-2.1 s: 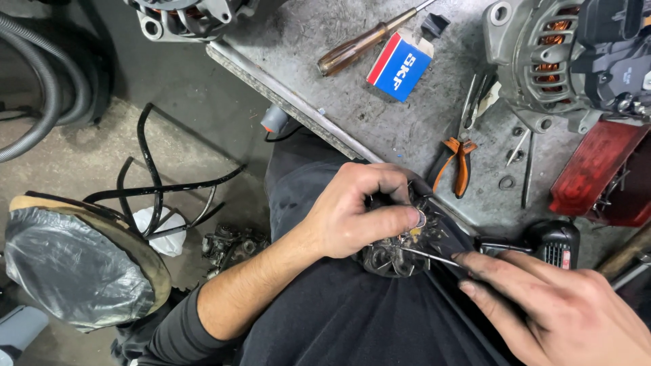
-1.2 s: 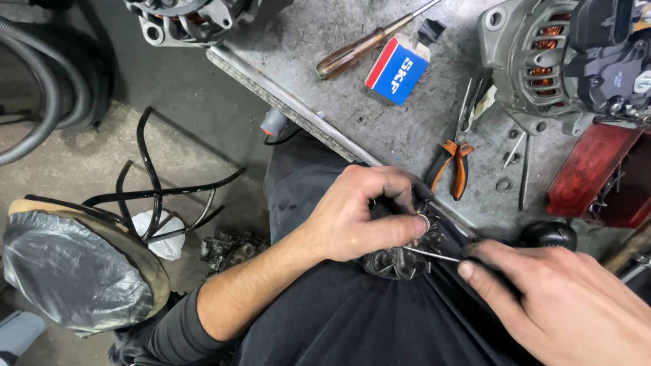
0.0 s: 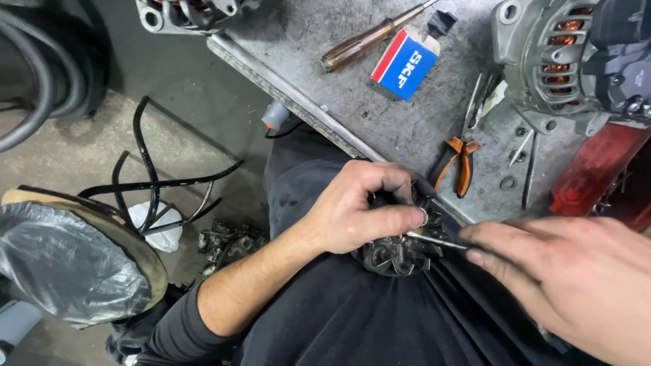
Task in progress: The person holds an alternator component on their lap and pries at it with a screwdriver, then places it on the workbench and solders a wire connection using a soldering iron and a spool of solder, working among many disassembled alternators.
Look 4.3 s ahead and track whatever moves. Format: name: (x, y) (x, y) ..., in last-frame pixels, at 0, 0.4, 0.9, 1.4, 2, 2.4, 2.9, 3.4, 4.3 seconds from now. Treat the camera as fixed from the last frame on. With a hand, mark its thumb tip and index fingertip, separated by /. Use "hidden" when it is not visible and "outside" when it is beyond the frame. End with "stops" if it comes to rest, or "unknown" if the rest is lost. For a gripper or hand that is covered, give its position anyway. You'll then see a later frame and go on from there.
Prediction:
black-handled screwdriver: (470, 249) (466, 263) (466, 263) (464, 260) stops
right hand: (479, 264)/(463, 236) (472, 272)/(461, 258) (480, 274)/(460, 258) (467, 270)/(459, 256) (472, 273)/(466, 260) (473, 274)/(465, 261) (478, 273)/(469, 259) (470, 274)/(460, 256) (463, 264)/(448, 241)

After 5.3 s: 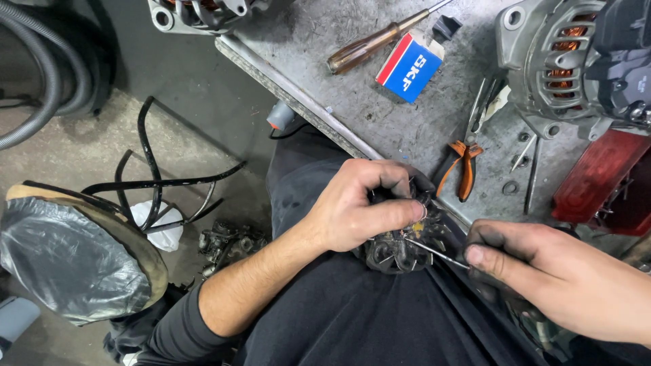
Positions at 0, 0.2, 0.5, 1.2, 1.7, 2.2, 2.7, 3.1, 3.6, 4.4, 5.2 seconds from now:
alternator rotor with copper slip rings: (402, 233) (403, 233) (403, 235) (400, 240) (401, 242) (400, 242) (397, 239) (401, 244) (396, 240) stops
black-handled screwdriver: (466, 267) (464, 267) (462, 266) (455, 264) (463, 259) (460, 259) (455, 254) (468, 258) (449, 266) (452, 259) (452, 260)
left hand: (418, 214)/(401, 213) (419, 213)/(402, 213) (419, 216)/(404, 213) (420, 221)/(403, 213) (417, 226)/(401, 217) (416, 225)/(400, 218) (410, 223)/(393, 218) (413, 235)/(402, 222) (390, 249)/(398, 234) (387, 232)/(390, 222) (395, 228)/(388, 219)
right hand: (466, 259)/(483, 271) (465, 260)/(479, 270) (452, 259)/(481, 273) (455, 272)/(472, 270) (468, 281)/(463, 249) (465, 283)/(460, 249) (476, 291)/(462, 254) (476, 283)/(476, 254) (454, 296)/(459, 267) (469, 291)/(464, 253) (461, 285)/(461, 258)

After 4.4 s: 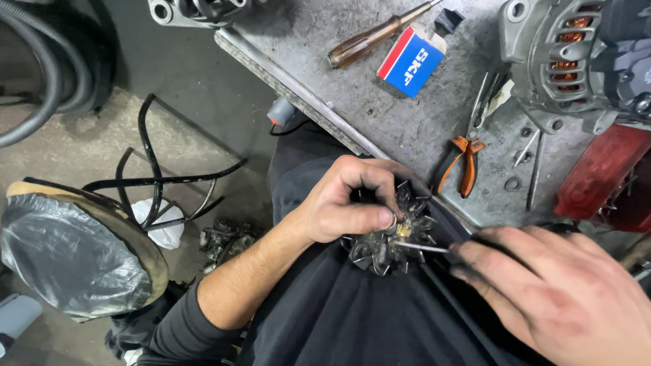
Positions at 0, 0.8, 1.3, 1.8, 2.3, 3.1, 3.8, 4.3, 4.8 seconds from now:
alternator rotor with copper slip rings: (388, 231) (392, 231) (400, 234) (403, 238) (398, 237) (388, 226) (386, 220) stops
black-handled screwdriver: (454, 252) (454, 253) (468, 265) (469, 261) (456, 255) (454, 246) (441, 234) stops
left hand: (388, 224)/(391, 215) (396, 221)/(389, 212) (411, 221)/(397, 211) (415, 231)/(402, 218) (411, 226)/(394, 217) (392, 212)/(389, 213) (385, 201)/(382, 207) (388, 203)/(383, 209) (380, 196)/(377, 206)
right hand: (471, 283)/(465, 246) (463, 278)/(463, 251) (481, 271)/(478, 260) (471, 259)/(471, 264) (454, 260)/(455, 249) (460, 269)/(453, 244) (454, 268)/(447, 233) (466, 269)/(448, 235) (473, 264)/(441, 228)

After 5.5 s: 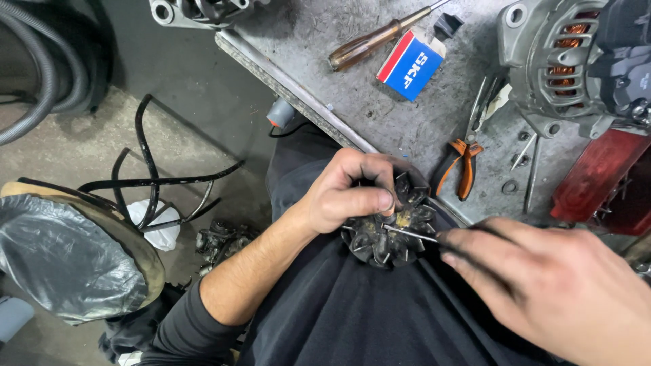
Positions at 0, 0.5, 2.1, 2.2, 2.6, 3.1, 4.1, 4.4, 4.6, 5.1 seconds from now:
alternator rotor with copper slip rings: (389, 223) (398, 228) (402, 231) (402, 230) (364, 236) (379, 262) (401, 243) (400, 239) stops
black-handled screwdriver: (449, 244) (469, 261) (443, 256) (440, 252) (479, 265) (529, 282) (463, 279) (440, 287) (437, 285) (431, 282)
left hand: (389, 202)/(385, 210) (407, 213)/(393, 207) (415, 207)/(392, 208) (412, 205)/(393, 204) (327, 180)/(350, 198) (386, 203)/(384, 228) (420, 177)/(408, 195) (419, 176)/(410, 190) (423, 176)/(408, 191) (417, 172)/(397, 190)
right hand: (459, 269)/(453, 240) (480, 268)/(472, 264) (454, 279)/(445, 257) (453, 278)/(448, 263) unknown

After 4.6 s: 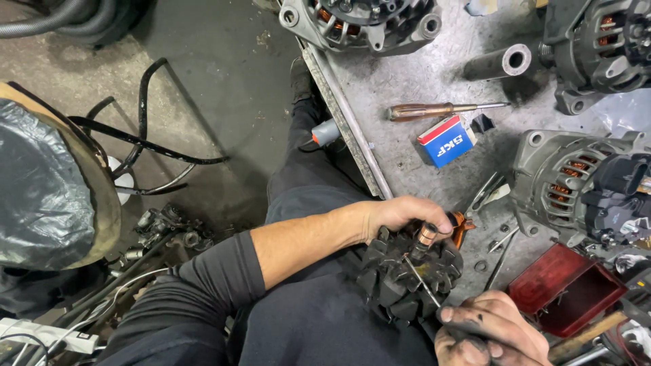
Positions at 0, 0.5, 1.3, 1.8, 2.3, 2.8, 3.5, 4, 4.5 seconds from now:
alternator rotor with copper slip rings: (410, 271) (410, 268) (410, 264) (411, 230) (559, 135) outside (551, 110) (547, 75) (599, 208)
black-handled screwdriver: (448, 316) (445, 312) (442, 299) (551, 296) (603, 232) hidden hidden outside outside
left hand: (448, 225)/(430, 234) (445, 220)/(422, 229) (447, 217)/(426, 223) (423, 160)/(419, 195) (600, 47)/(551, 72) outside (578, 194)/outside (530, 152)/outside (556, 279)/(597, 123)
right hand: (465, 326)/(467, 308) (468, 319)/(472, 338) (452, 313)/(491, 326) (592, 308)/(618, 308) (609, 238)/(638, 218) outside (575, 130)/(546, 89) outside outside

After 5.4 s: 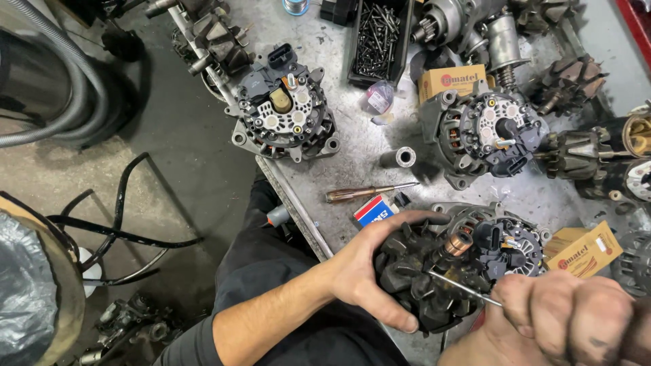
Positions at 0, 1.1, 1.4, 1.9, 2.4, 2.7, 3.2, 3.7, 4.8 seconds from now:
alternator rotor with copper slip rings: (431, 277) (427, 279) (425, 277) (431, 276) (428, 277) (425, 274) (373, 254) (331, 260) (386, 311)
black-handled screwdriver: (493, 302) (488, 302) (486, 300) (509, 306) (493, 303) (482, 304) (579, 310) hidden (470, 222)
left hand: (407, 326)/(438, 224) (402, 324)/(434, 229) (401, 321)/(429, 227) (405, 317)/(436, 229) (402, 320)/(433, 229) (400, 317)/(433, 232) (340, 266)/(391, 227) (294, 253)/(352, 244) (411, 346)/(412, 292)
right hand: outside outside (620, 357)/(613, 358) (622, 345)/(603, 351) (618, 355)/(602, 364) (594, 356)/(587, 361) (556, 330)/(563, 335) (400, 222)/(404, 199) (395, 330)/(387, 301)

